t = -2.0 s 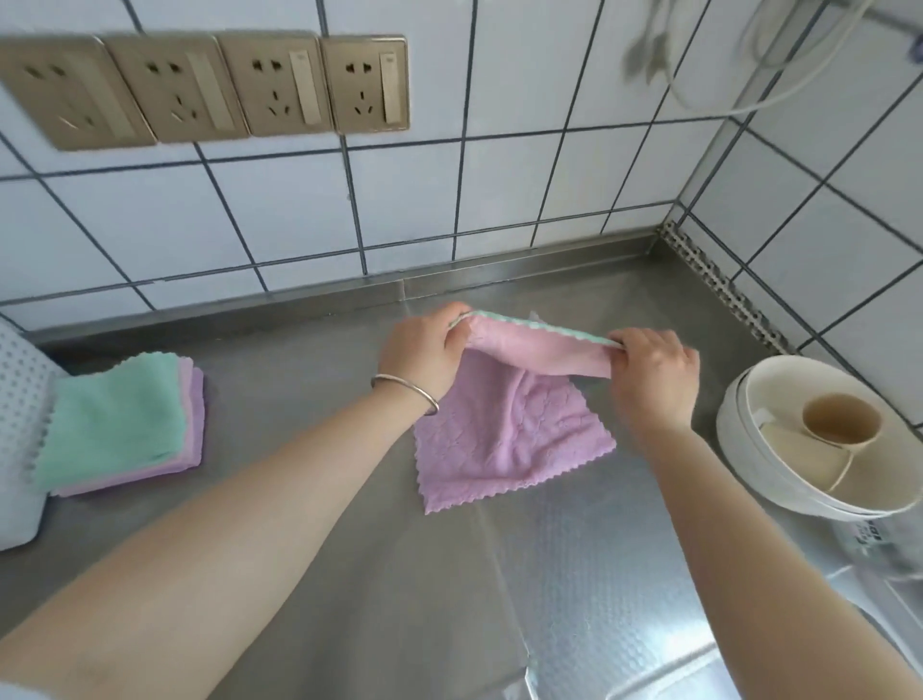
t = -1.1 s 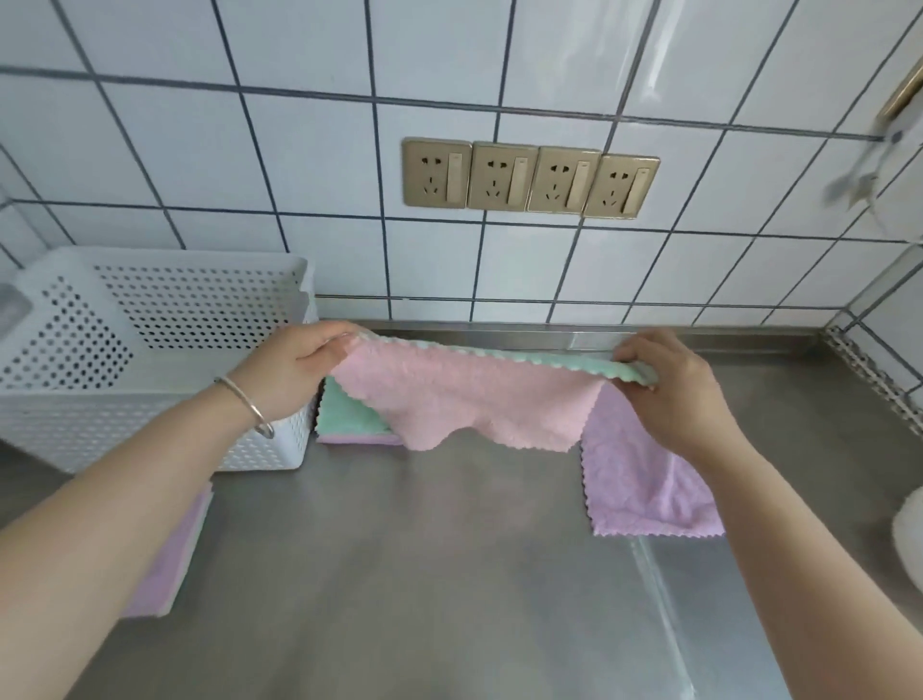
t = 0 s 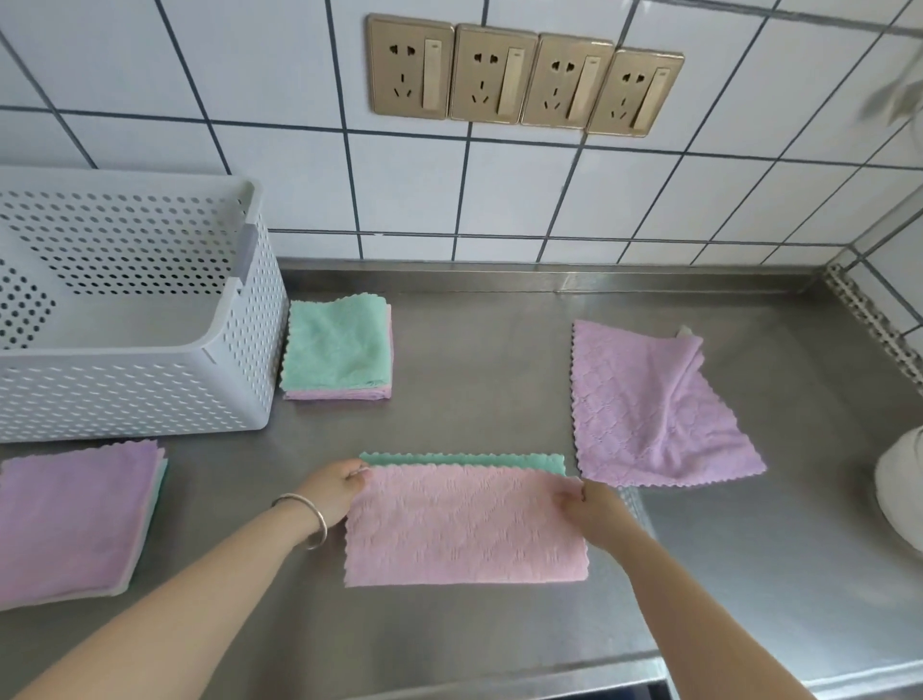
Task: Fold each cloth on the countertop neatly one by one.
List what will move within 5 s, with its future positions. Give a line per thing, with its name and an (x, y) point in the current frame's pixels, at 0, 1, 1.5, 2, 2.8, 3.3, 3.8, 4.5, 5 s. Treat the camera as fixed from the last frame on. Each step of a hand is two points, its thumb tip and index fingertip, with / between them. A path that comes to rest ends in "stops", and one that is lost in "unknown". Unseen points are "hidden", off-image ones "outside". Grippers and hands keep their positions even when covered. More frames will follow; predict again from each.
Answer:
pink and green cloth: (466, 522) (476, 510) (472, 506) (428, 502) (411, 507) (410, 504) (411, 518) (349, 333) (340, 338)
left hand: (364, 469)/(369, 467) (423, 503)/(423, 466) (461, 565)/(459, 515) (526, 477)/(525, 490) (371, 496)/(355, 465) (395, 534)/(377, 490) (379, 523)/(349, 522) (325, 347)/(309, 312) (332, 349)/(294, 316)
right hand: (564, 497)/(567, 499) (566, 489)/(583, 495) (563, 544)/(576, 548) (517, 540)/(523, 524) (415, 592)/(428, 515) (419, 557)/(435, 489) (455, 532)/(471, 492) (381, 347)/(393, 315) (357, 364)/(366, 326)

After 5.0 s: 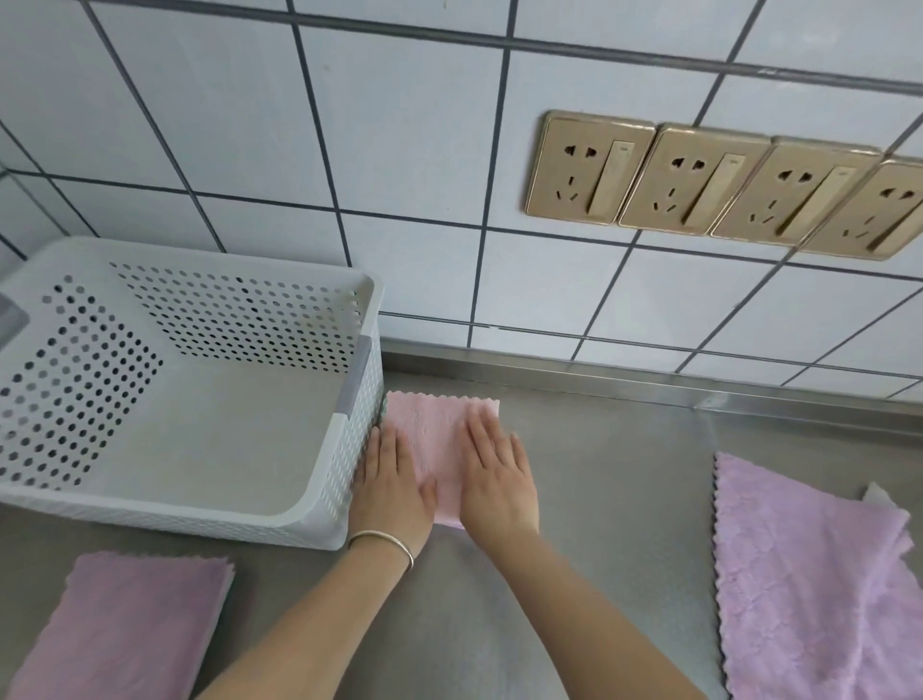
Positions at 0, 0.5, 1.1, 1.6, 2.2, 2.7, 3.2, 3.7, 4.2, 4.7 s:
purple and grey cloth: (815, 585) (815, 585) (806, 620) (719, 642) (635, 587) outside (556, 689) (555, 680) stops
left hand: (427, 464)/(391, 418) (506, 516)/(490, 462) outside (746, 670)/(721, 635) outside outside (464, 638)/(456, 624) (467, 605)/(446, 588) (487, 627)/(456, 591) outside
right hand: (453, 487)/(467, 434) (589, 560)/(588, 514) outside outside outside outside outside outside outside outside

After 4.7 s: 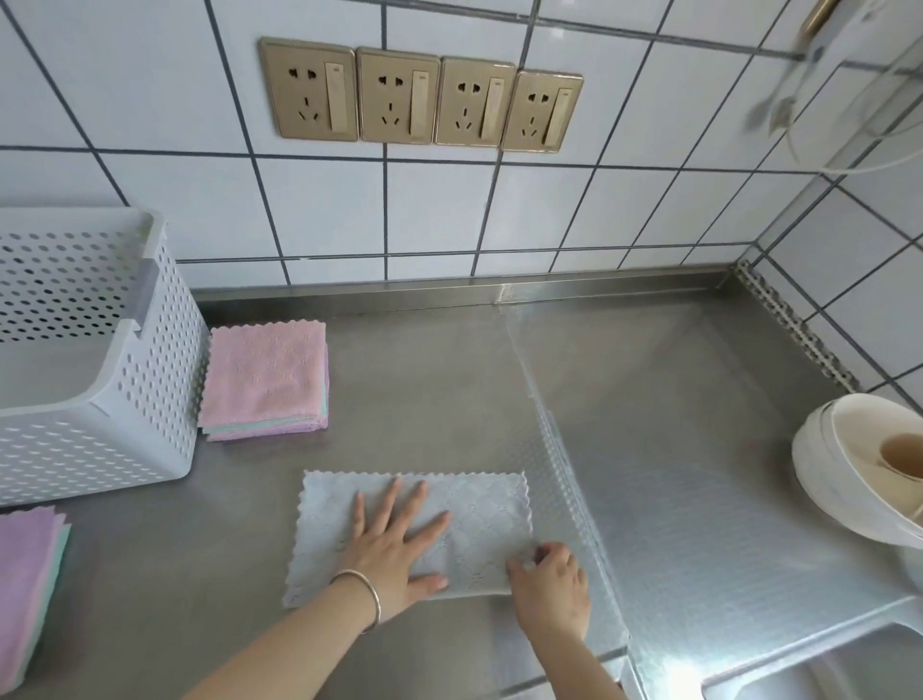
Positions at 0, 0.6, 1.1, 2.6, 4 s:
purple and grey cloth: (425, 531) (383, 528) (370, 520) (267, 572) outside
left hand: (440, 592)/(431, 537) (500, 498)/(488, 497) (341, 488)/(340, 514) (181, 564)/(172, 596) outside
right hand: (520, 555)/(541, 544) (488, 551)/(495, 543) (394, 617)/(390, 512) (312, 551)/(311, 536) outside

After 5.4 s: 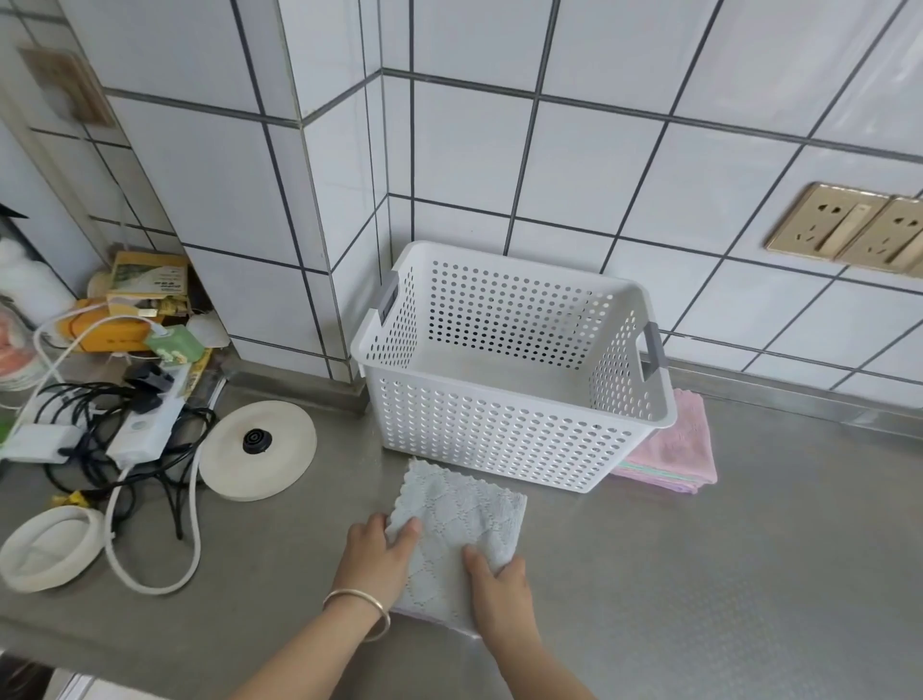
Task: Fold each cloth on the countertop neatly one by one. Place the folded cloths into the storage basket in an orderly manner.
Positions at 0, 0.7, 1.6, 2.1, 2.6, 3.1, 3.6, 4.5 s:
pink and green cloth: (681, 440) (681, 440) (681, 440) (681, 440) (681, 440) (681, 440) (681, 440) (649, 433)
purple and grey cloth: (451, 544) (449, 321) (463, 354) (471, 366) (465, 362) (441, 361) stops
purple-topped stack of folded cloths: (440, 623) hidden (454, 388) (455, 395) stops
left hand: (414, 521)/(403, 529) (396, 290)/(375, 302) (431, 367)/(424, 360) (443, 338)/(441, 314) (464, 383)/(452, 338) (472, 350)/(463, 332) (778, 294)/(791, 266) (644, 422)/(599, 428)
right hand: (466, 549)/(486, 554) (474, 351)/(503, 319) (476, 367)/(482, 380) (473, 368)/(470, 387) (468, 383)/(475, 340) (479, 347)/(478, 334) (755, 329)/(743, 329) (674, 416)/(670, 451)

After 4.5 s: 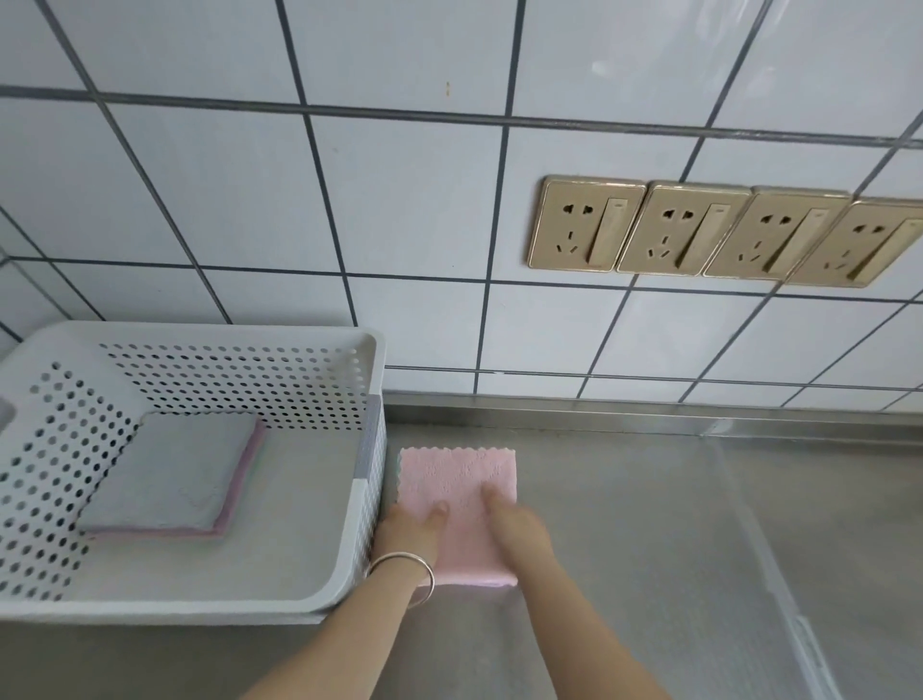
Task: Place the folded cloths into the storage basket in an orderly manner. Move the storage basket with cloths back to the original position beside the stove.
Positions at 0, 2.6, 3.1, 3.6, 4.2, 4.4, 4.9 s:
pink and green cloth: (457, 508) (278, 471) (280, 476) (228, 475) (234, 490) (243, 484) (239, 499)
green-topped stack of folded cloths: (473, 580) (246, 532) (264, 533) (213, 543) (222, 557) (229, 553) (227, 570)
purple-topped stack of folded cloths: (173, 533) (173, 533) (173, 533) (173, 533) (133, 540) (138, 537) (135, 551)
white perforated storage basket: (195, 473) (195, 473) (195, 473) (195, 473) (165, 495) (173, 488) (159, 502)
left hand: (442, 501)/(398, 511) (242, 476)/(248, 420) (258, 509)/(271, 426) (38, 389)/(35, 357) outside outside outside
right hand: (484, 483)/(498, 517) (327, 448)/(340, 448) (308, 513)/(325, 432) (327, 375)/(332, 362) (379, 401)/(386, 411) (376, 406)/(371, 416) (371, 430)/(357, 439)

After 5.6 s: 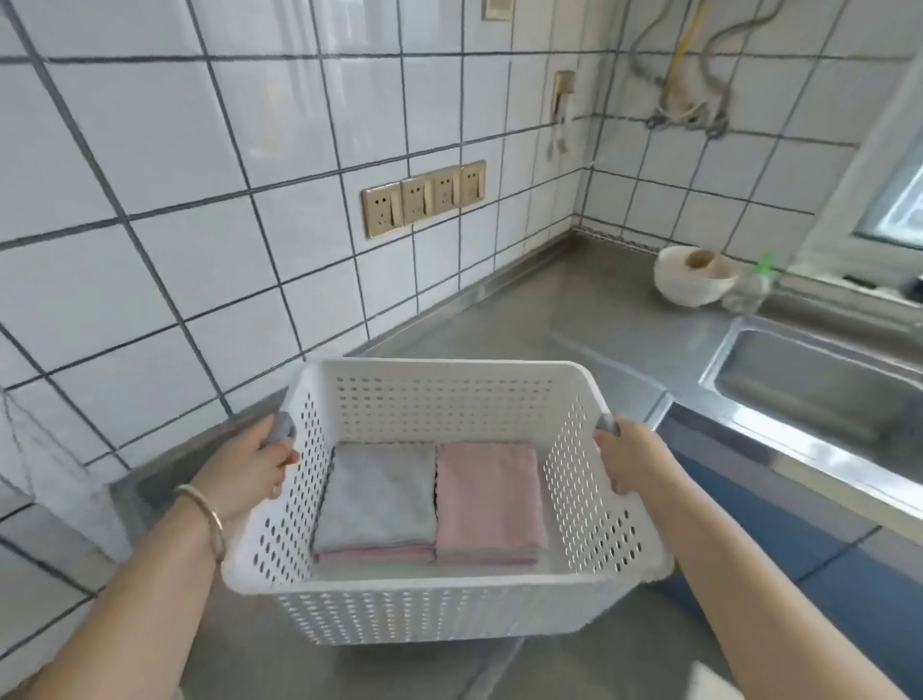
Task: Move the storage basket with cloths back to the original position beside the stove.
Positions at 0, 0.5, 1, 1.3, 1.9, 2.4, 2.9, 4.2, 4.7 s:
pink and green cloth: (489, 497) outside outside hidden hidden hidden hidden hidden hidden
purple and grey cloth: (378, 497) (627, 685) outside hidden hidden hidden hidden hidden hidden
green-topped stack of folded cloths: (489, 556) outside outside hidden hidden hidden hidden hidden hidden
purple-topped stack of folded cloths: (376, 554) outside outside hidden hidden hidden hidden hidden hidden
white perforated storage basket: (444, 502) outside outside hidden hidden hidden hidden hidden hidden
left hand: (288, 436)/(303, 422) (563, 563)/(581, 561) outside unknown
right hand: (600, 427)/(595, 447) outside unknown

